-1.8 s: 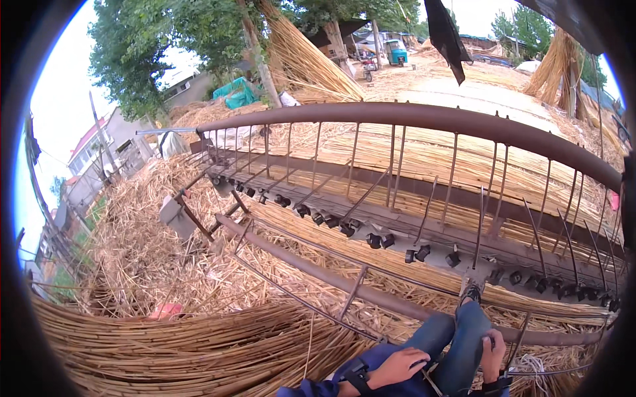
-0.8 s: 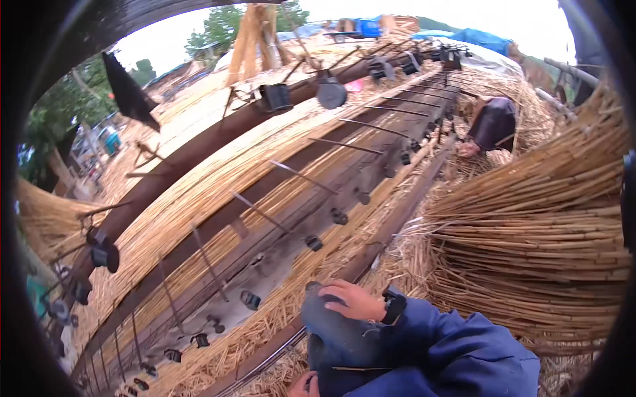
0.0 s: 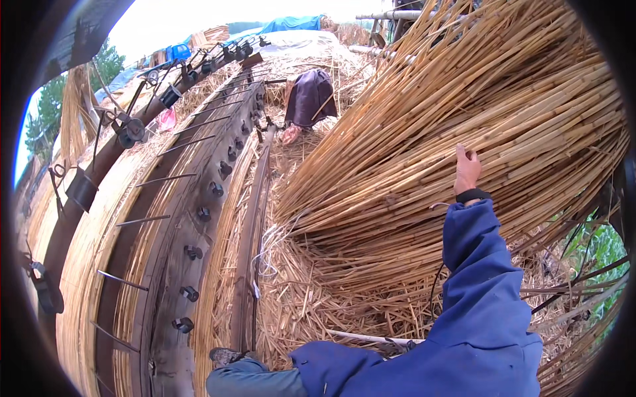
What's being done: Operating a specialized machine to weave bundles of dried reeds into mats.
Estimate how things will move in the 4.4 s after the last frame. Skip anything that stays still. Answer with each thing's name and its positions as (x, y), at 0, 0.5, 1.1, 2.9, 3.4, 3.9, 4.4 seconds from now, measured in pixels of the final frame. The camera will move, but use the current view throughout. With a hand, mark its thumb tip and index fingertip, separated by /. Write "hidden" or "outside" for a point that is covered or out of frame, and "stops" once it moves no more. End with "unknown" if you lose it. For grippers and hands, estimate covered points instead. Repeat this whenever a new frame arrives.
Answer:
long dried reed stalk: hidden (227, 213) hidden (220, 246) (154, 273) (155, 388) hidden
right hand: (462, 146)/(461, 150) (204, 299)/(203, 293) outside (234, 223)/(226, 219) (168, 324)/(155, 320) (156, 325)/(143, 322) (140, 279)/(124, 275)

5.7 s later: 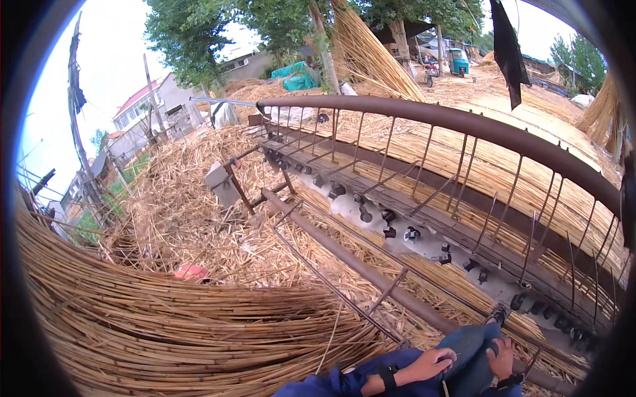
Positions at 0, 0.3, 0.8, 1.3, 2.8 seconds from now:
left hand: (451, 360)/(454, 359) (441, 367)/(445, 365) (435, 368)/(438, 368) (295, 325)/(286, 316) (304, 244)/(298, 243)
right hand: (490, 352)/(495, 343) (492, 348)/(497, 341) (496, 358)/(503, 351) (510, 342)/(509, 338) (460, 323)/(474, 282)

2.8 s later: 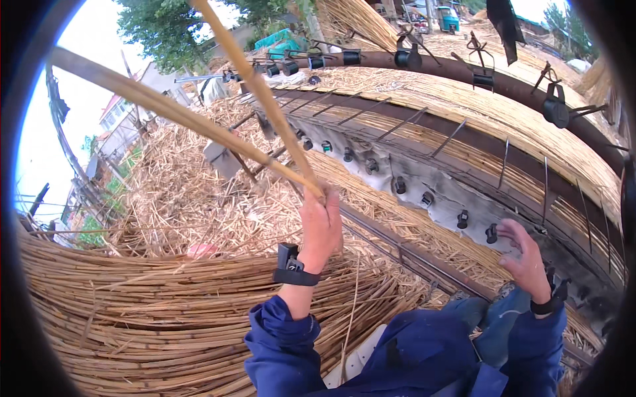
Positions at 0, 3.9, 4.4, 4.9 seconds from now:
long dried reed stalk: (260, 91) (435, 193) (431, 220) (446, 177)
thin dried reed stalk: (194, 121) (463, 308) (473, 304) (486, 298)
left hand: (334, 190)/(327, 190) (447, 189)/(453, 175) (459, 242)/(464, 232) (476, 205)/(478, 194)
right hand: (498, 264)/(506, 222) (569, 336)/(583, 333) unknown

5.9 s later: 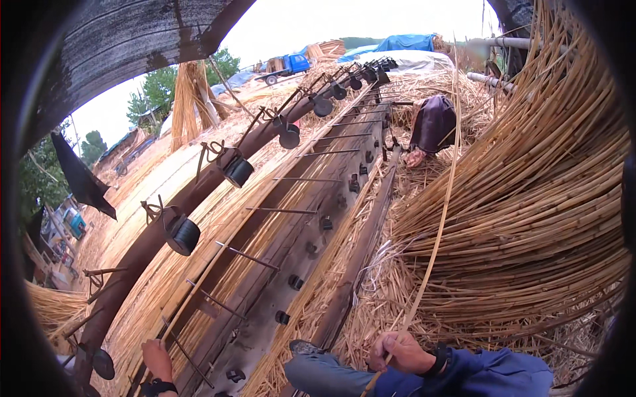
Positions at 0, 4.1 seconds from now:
thin dried reed stalk: (433, 258) (313, 312)
left hand: (161, 344)/(160, 345) outside
right hand: (389, 339)/(380, 354) (366, 244)/(356, 249)

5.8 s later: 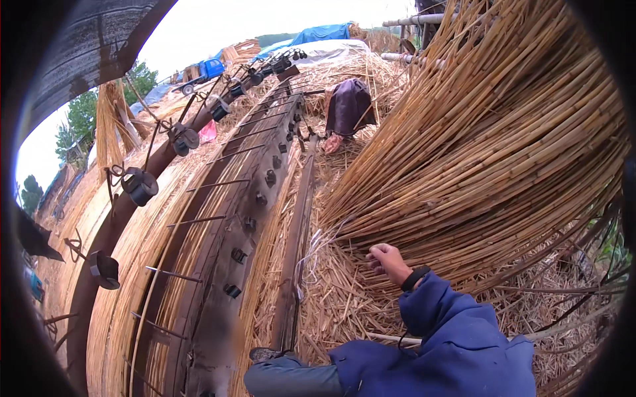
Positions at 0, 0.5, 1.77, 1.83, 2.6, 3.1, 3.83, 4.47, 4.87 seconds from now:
thick dried reed stalk: hidden hidden hidden hidden (283, 321) (194, 274) hidden hidden outside
right hand: (375, 247)/(373, 249) (490, 145)/(492, 153) outside outside (302, 260)/(297, 258) (202, 295)/(193, 290) unknown

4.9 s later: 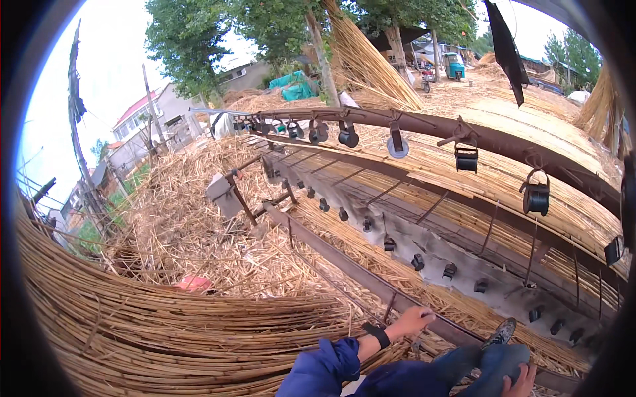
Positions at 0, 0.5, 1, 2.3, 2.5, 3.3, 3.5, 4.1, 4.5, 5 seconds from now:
split dried reed stalk: hidden hidden hidden hidden hidden (577, 354) (565, 336) (329, 198) (332, 266) (323, 257)
left hand: (432, 314)/(430, 316) (454, 361)/(453, 360) (437, 363)/(437, 362) (486, 325)/(477, 328) (485, 324)/(476, 327) (537, 342)/(565, 270) (518, 364)/(547, 338) (292, 158)/(302, 172) (322, 251)/(310, 251) (274, 221)/(278, 225)
right hand: (507, 378)/(523, 362) (487, 391)/(498, 378) (499, 372)/(510, 358) unknown

